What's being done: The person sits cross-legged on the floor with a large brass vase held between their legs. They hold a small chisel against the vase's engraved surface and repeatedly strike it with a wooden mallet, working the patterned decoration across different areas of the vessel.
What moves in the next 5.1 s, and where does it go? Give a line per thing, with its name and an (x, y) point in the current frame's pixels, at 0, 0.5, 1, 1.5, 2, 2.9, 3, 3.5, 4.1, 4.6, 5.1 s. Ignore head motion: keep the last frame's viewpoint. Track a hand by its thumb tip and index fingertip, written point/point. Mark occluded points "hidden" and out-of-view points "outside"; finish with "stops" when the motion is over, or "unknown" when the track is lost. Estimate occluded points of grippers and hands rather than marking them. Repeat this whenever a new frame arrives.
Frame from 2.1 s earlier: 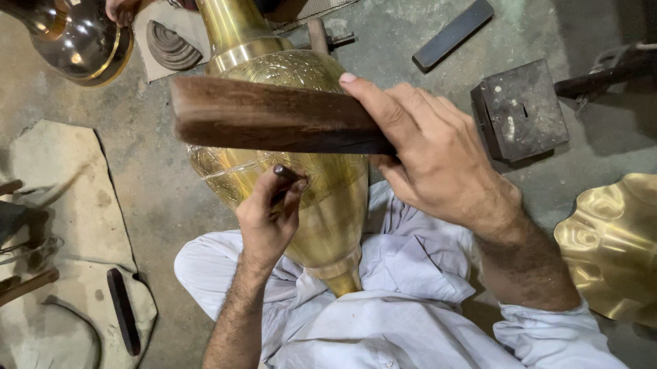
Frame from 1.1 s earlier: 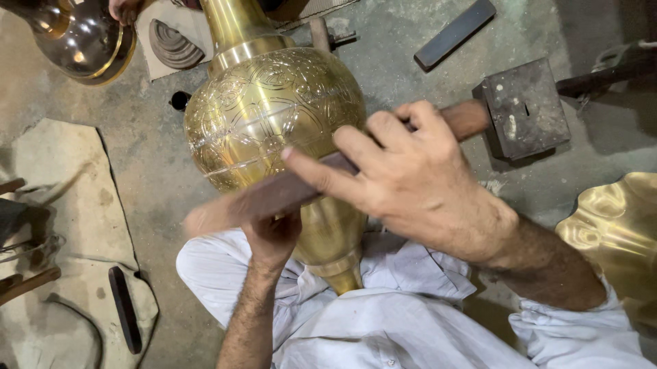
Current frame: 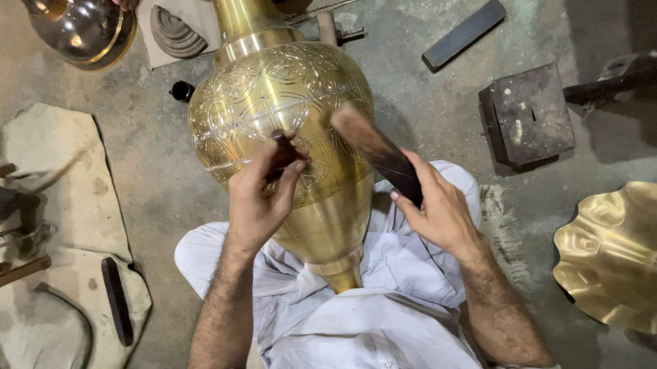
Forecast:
wooden mallet stick: (392, 164) (382, 115) (362, 108) (326, 106) (321, 111) (374, 96) (307, 94) (277, 126) (336, 123) (339, 103) (407, 99)
small metal chisel: (287, 148) (298, 154) (299, 152) (294, 156) (293, 158) (279, 164) (280, 165) (278, 163) (288, 157) (296, 152) (237, 162)
left hand: (297, 167)/(287, 138) (303, 167)/(296, 146) (300, 164)/(297, 139) (303, 171)/(293, 150) (299, 172)/(288, 147) (294, 172)/(273, 151) (293, 173)/(275, 153) (292, 170)/(277, 156) (302, 170)/(291, 153) (302, 167)/(294, 144) (252, 163)/(235, 147)
right hand: (399, 198)/(412, 153) (419, 126)/(380, 86) (393, 123)/(352, 76) (362, 127)/(340, 73) (368, 120)/(334, 79) (390, 105)/(344, 60) (370, 110)/(322, 44) (321, 114)/(279, 84) (354, 110)/(299, 87) (369, 135)/(345, 72) (395, 138)/(411, 85)

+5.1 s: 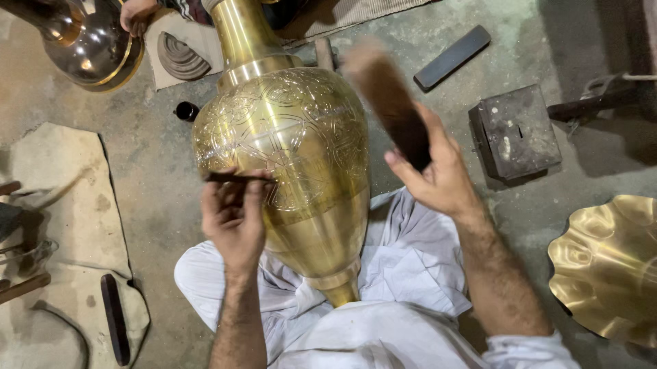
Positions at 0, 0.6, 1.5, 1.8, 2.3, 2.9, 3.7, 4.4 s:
wooden mallet stick: (400, 118) (422, 195) (429, 182) (426, 179) (428, 183) (419, 212) (444, 189) (426, 218)
small metal chisel: (238, 178) (261, 184) (211, 255) (222, 248) (251, 213) (333, 144) (347, 165) (351, 180)
left hand: (252, 180)/(237, 165) (272, 198)/(260, 175) (223, 250)/(205, 242) (234, 243)/(219, 235) (261, 221)/(253, 203) (322, 163)/(336, 140) (326, 177)/(343, 162) (328, 189)/(354, 178)
right hand: (390, 155)/(403, 105) (400, 209)/(414, 180) (405, 187)/(420, 168) (402, 186)/(425, 163) (401, 189)/(425, 162) (394, 231)/(417, 194) (401, 208)/(444, 177) (383, 215)/(422, 196)

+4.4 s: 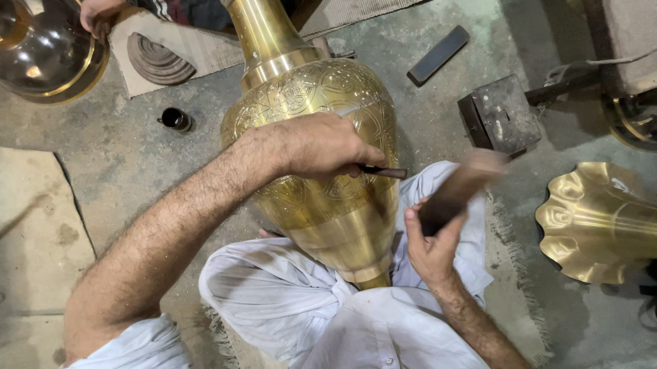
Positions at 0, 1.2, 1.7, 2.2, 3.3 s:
wooden mallet stick: (452, 199) (447, 202) (416, 185) (420, 163) (407, 132)
small metal chisel: (380, 171) (368, 176) (362, 167) (348, 155) (327, 145)
left hand: (358, 182)/(380, 169) (348, 182)/(371, 172) (338, 172)/(363, 161) (327, 169)/(351, 152) (320, 166)/(331, 136)
right hand: (408, 203)/(445, 179) (406, 202)/(446, 180) (403, 214)/(432, 185) (416, 194)/(442, 156) (425, 160)/(421, 109)

